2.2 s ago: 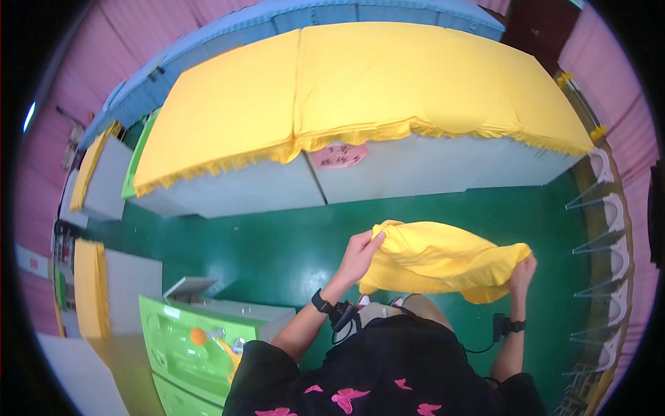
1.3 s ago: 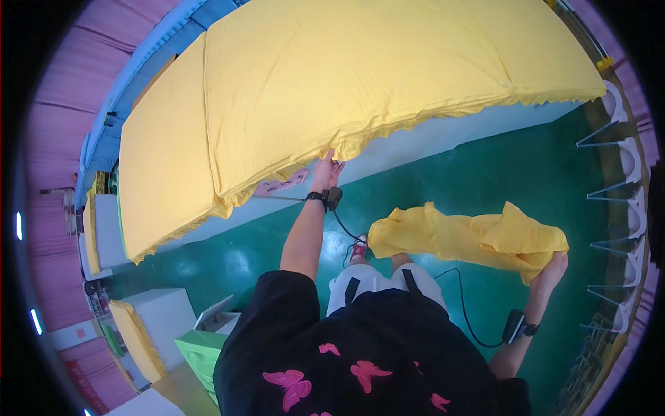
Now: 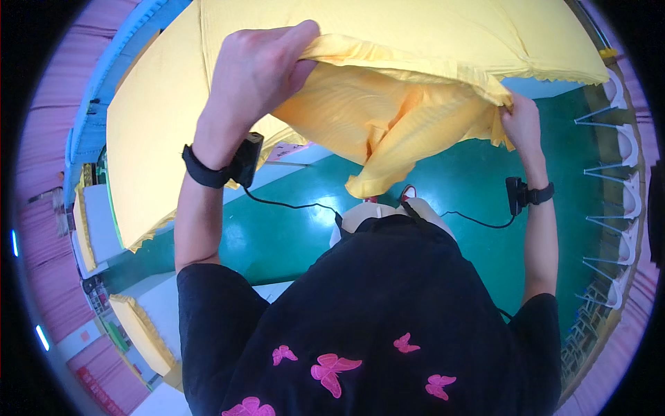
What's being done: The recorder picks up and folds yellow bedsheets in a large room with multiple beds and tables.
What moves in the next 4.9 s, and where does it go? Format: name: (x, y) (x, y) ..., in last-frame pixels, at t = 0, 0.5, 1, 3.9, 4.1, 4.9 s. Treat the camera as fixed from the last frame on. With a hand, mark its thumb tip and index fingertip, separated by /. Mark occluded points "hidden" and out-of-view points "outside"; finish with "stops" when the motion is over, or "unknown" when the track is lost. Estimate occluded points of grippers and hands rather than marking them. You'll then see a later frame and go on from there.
yellow ruffled bedsheet: (395, 109) (378, 108) (388, 164) (313, 65) (365, 87) (365, 135)
left hand: (309, 60)/(309, 47) (248, 89)/(260, 62) (253, 197)/(247, 188) (102, 52)/(106, 45) (120, 115)/(118, 87) (314, 225)/(304, 217)
right hand: (502, 104)/(498, 89) (513, 105)/(513, 92) (522, 128)/(521, 119) unknown

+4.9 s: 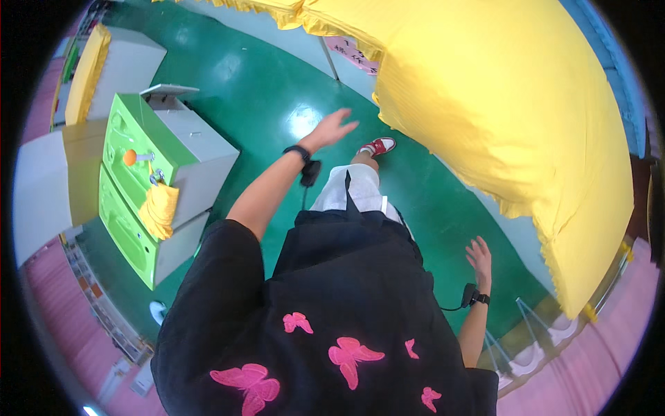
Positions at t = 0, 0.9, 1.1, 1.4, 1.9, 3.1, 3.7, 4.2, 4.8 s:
yellow ruffled bedsheet: (473, 120) (448, 115) (451, 116) (458, 107) (456, 131) (473, 155) (475, 150) (594, 120) (587, 96)
left hand: (355, 121)/(349, 106) (419, 56)/(404, 62) (421, 51)/(409, 56) (401, 37)/(393, 26) (385, 82)/(382, 87) (385, 93)/(387, 97) (396, 122)/(391, 117) outside unknown
right hand: (478, 242)/(482, 233) (521, 208)/(516, 205) (522, 202)/(518, 199) (524, 199)/(523, 198) (493, 232)/(490, 228) (504, 251)/(496, 246) (491, 247)/(496, 236) (619, 196)/(619, 192) (643, 166)/(646, 166)

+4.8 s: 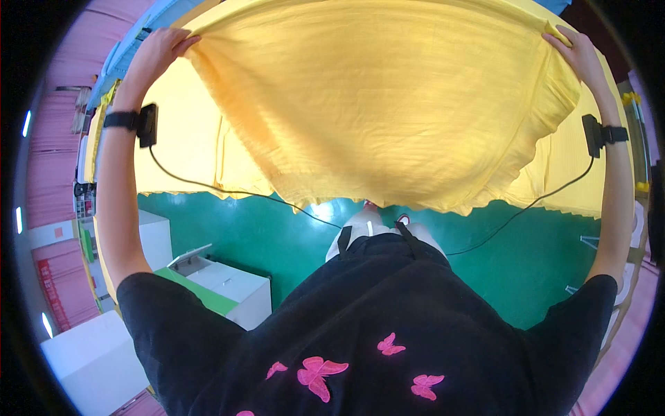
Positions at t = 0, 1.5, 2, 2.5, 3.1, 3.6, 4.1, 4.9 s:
yellow ruffled bedsheet: (379, 104) (390, 109) (377, 81) (366, 60) (366, 74) (391, 104) (383, 98) (358, 95)
left hand: (200, 36)/(183, 43) (149, 30)/(162, 25) unknown
right hand: (549, 40)/(555, 32) (594, 90)/(597, 80) unknown

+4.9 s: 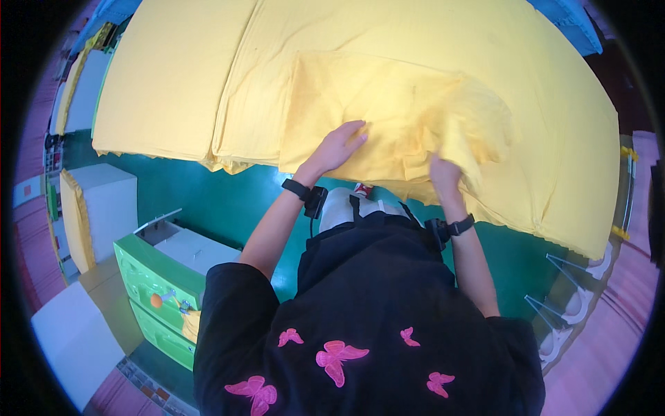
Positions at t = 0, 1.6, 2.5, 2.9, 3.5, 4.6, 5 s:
yellow ruffled bedsheet: (390, 123) (362, 126) (370, 117) (364, 127) (367, 158) (362, 336) (322, 364)
left hand: (365, 142)/(364, 126) (323, 65)/(322, 67) (345, 99)/(335, 68) (308, 116)/(285, 104) (331, 162)/(327, 154) (339, 357)/(339, 349) (321, 380)/(319, 374)
right hand: (434, 149)/(438, 140) (416, 78)/(419, 56) (423, 132)/(430, 103) (431, 134)/(435, 127) (425, 175)/(413, 179) (380, 307)/(372, 300) (319, 348)/(319, 344)

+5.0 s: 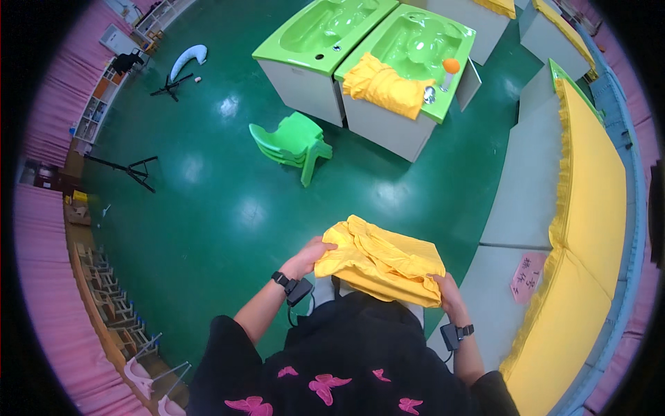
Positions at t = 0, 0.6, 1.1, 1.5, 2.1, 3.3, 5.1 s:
yellow ruffled bedsheet: (380, 262) (376, 108) (374, 75) (387, 84) (390, 83) (393, 60) (553, 103)
left hand: (337, 247)/(344, 244) (330, 92)/(334, 92) (334, 86)/(332, 83) (351, 87)/(342, 89) (352, 94)/(344, 104) (358, 48)/(364, 56) (534, 74)/(535, 82)
right hand: (429, 276)/(424, 271) (426, 110)/(417, 110) (409, 112)/(411, 114) (408, 106)/(412, 117) (423, 81)/(425, 85) (425, 71)/(424, 74) (580, 131)/(579, 134)

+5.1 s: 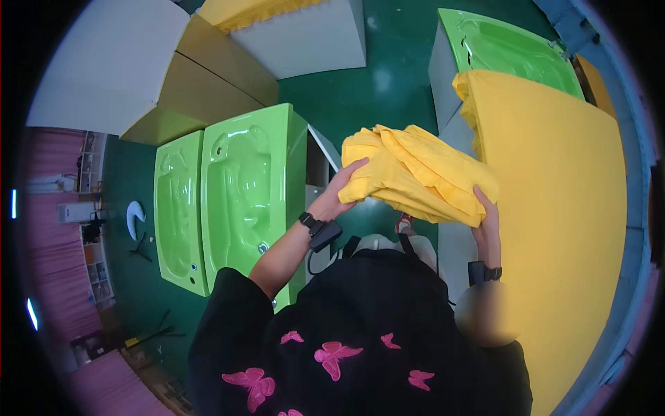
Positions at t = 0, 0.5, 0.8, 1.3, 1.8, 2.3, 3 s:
yellow ruffled bedsheet: (418, 174) (398, 49) outside outside outside outside outside
left hand: (367, 156)/(378, 155) (346, 55)/(357, 59) (345, 17)/(359, 22) outside outside outside outside
right hand: (479, 185)/(480, 175) (446, 41)/(446, 40) outside outside outside outside (555, 2)/outside

